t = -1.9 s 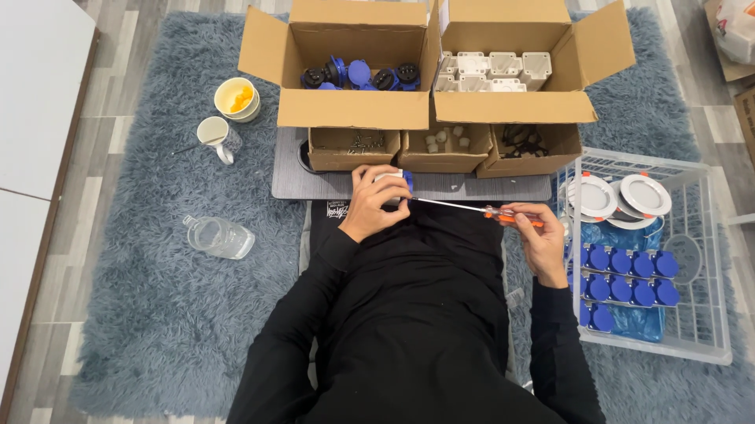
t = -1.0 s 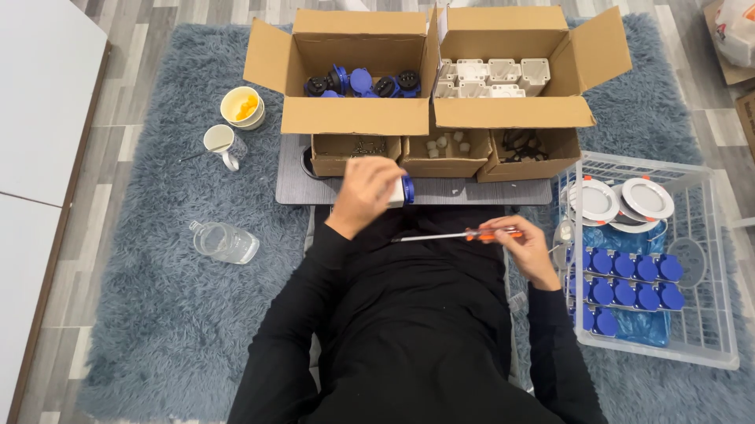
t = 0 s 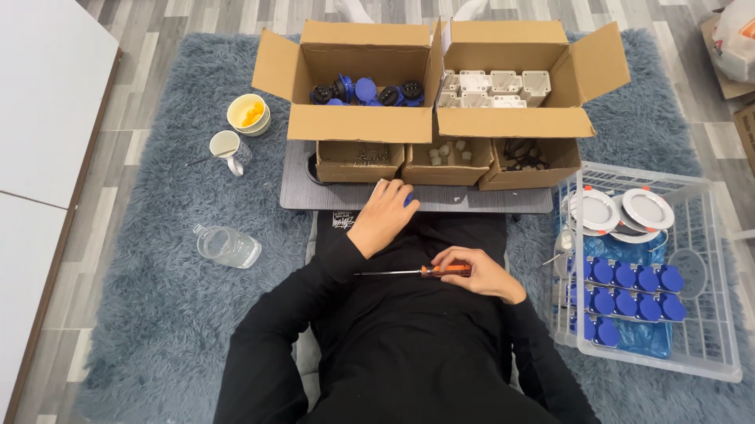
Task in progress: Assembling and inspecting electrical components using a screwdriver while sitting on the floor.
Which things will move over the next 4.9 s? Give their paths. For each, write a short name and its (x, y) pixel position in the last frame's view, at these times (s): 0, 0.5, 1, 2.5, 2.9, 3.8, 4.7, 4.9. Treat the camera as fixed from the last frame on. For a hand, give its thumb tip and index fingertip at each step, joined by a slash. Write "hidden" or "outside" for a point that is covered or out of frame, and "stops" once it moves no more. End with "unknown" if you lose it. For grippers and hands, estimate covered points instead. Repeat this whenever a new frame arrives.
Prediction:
orange-handled screwdriver: (414, 272) (413, 273) (417, 270) (422, 273) (435, 267) (433, 255) (420, 272) (421, 266)
blue and black socket with flip lid: (407, 199) (400, 192) (420, 244) (362, 215) (351, 218) (360, 231) stops
white square socket housing: (385, 190) (391, 193) (398, 197) stops
left hand: (398, 212)/(410, 205) (401, 213)/(410, 189) (429, 259)/(421, 234) (347, 208)/(361, 199) (334, 204)/(357, 200) (381, 224)/(376, 223) (379, 219)/(375, 232) (381, 219)/(375, 233)
right hand: (442, 282)/(441, 273) (440, 282)/(434, 267) (441, 238)/(438, 223) (449, 282)/(448, 268) (458, 284)/(455, 272) (450, 270)/(449, 255) (440, 283)/(425, 277) (437, 283)/(429, 272)

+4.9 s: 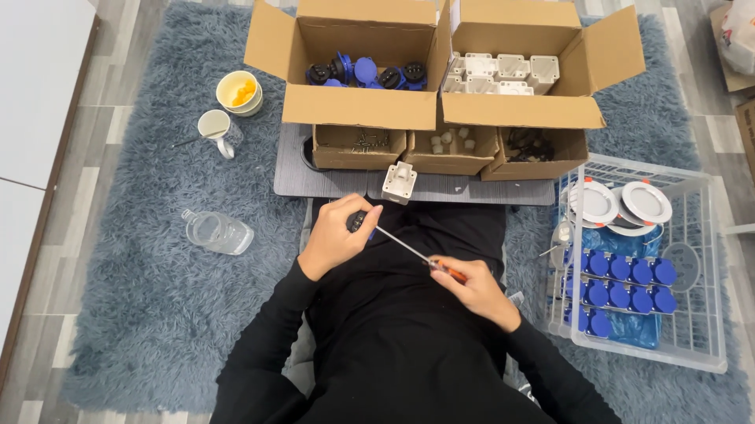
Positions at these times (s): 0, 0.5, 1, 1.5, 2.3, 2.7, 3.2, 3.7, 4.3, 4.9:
orange-handled screwdriver: (419, 254) (415, 253) (410, 261) (416, 260) (417, 270) (415, 273) (414, 260) (424, 263) (412, 265) (414, 262)
left hand: (380, 207)/(374, 222) (375, 205)/(370, 221) (374, 202)/(368, 215) (379, 207)/(372, 221) (383, 211)/(374, 223) (383, 210)/(374, 225) (383, 206)/(371, 214) (394, 217)/(374, 216) (385, 205)/(374, 217) (386, 202)/(373, 212)
right hand: (435, 273)/(427, 261) (431, 276)/(428, 262) (432, 278)/(417, 269) (431, 281)/(426, 262) (436, 277)/(421, 284) (435, 277)/(418, 287) (424, 281)/(422, 262) (436, 278)/(426, 269) (430, 280)/(415, 280) (427, 280)/(418, 270)

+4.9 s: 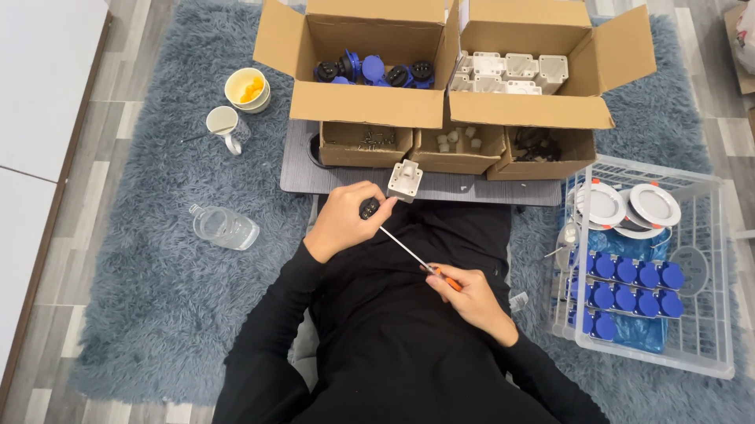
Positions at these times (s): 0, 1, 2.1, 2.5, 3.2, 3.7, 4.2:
orange-handled screwdriver: (419, 259) (416, 257) (423, 257) (422, 257) (411, 260) (425, 242) (425, 242)
blue and black socket with flip lid: (369, 208) (366, 209) (368, 208) (363, 211) (382, 218) (407, 240) (410, 247)
left hand: (392, 198)/(379, 209) (385, 189)/(376, 211) (387, 193)/(380, 212) (386, 203)/(379, 208) (393, 221)/(394, 207) (402, 220)/(422, 228) (406, 222)/(426, 238)
right hand: (431, 278)/(423, 268) (424, 280)/(419, 266) (428, 276)/(423, 262) (429, 277)/(422, 263) (426, 271)/(425, 256) (419, 253)/(420, 224) (405, 262)/(416, 223)

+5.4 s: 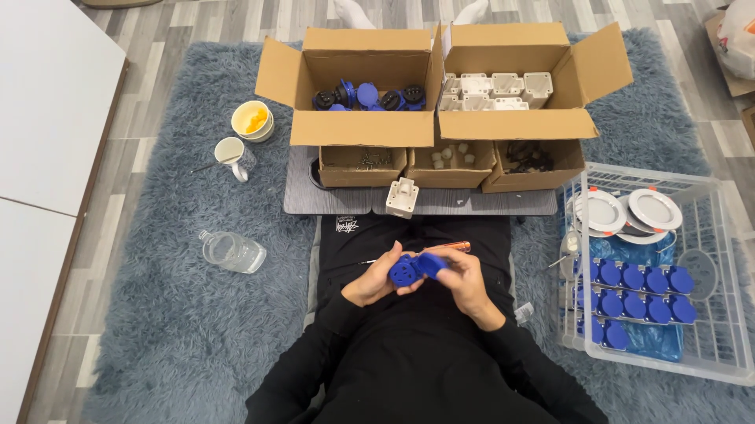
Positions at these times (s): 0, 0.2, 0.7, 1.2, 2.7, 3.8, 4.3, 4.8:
blue and black socket with flip lid: (407, 271) (410, 270) (409, 272) (408, 271) (417, 253) stops
left hand: (395, 238)/(417, 273) (399, 237)/(416, 263) (396, 232)/(414, 264) (396, 239)/(418, 273) (424, 277)/(419, 237) (417, 264)/(412, 232) (416, 263)/(414, 238) (421, 270)/(417, 240)
right hand: (436, 273)/(424, 255) (408, 294)/(416, 253) (405, 292)/(416, 253) (439, 264)/(424, 251) (423, 266)/(425, 240) stops

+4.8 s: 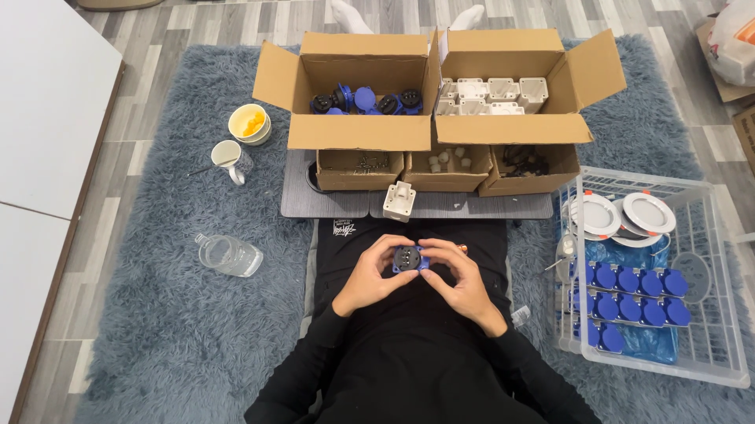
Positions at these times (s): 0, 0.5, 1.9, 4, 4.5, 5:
orange-handled screwdriver: (422, 257) hidden (399, 251) (425, 278) stops
left hand: (417, 275)/(413, 244) (406, 259)/(410, 255) (398, 258)/(400, 248) (419, 266)/(430, 254) (385, 236)/(408, 231) (389, 236)/(420, 258)
right hand: (422, 271)/(420, 251) (422, 266)/(420, 252) (409, 283)/(411, 261) unknown

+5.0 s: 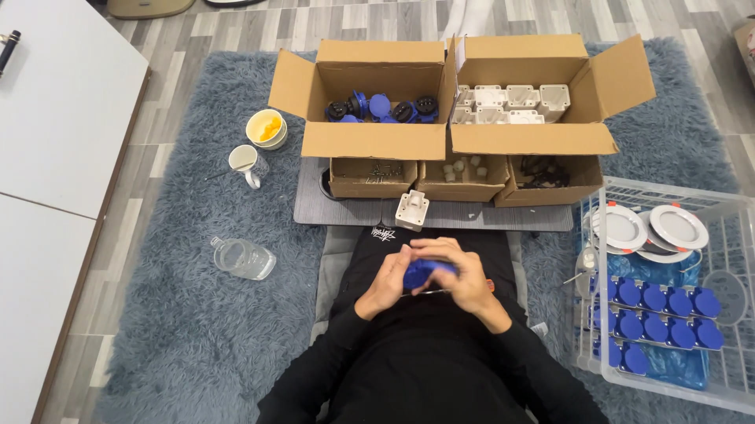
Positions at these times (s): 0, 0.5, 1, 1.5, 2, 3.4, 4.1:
blue and black socket with flip lid: (420, 273) (420, 277) (412, 272) (416, 274) (421, 243) (369, 113) (369, 113)
left hand: (406, 245)/(437, 268) (402, 244)/(427, 266) (398, 240)/(424, 267) (414, 242)/(433, 263) (431, 263)/(431, 224) (417, 228)/(409, 205) (427, 233)/(404, 194)
right hand: (431, 276)/(416, 253) (405, 293)/(412, 254) (416, 282)/(414, 249) (401, 295)/(414, 250) (422, 267)/(439, 225) (460, 230)/(456, 214) (477, 230)/(487, 212)

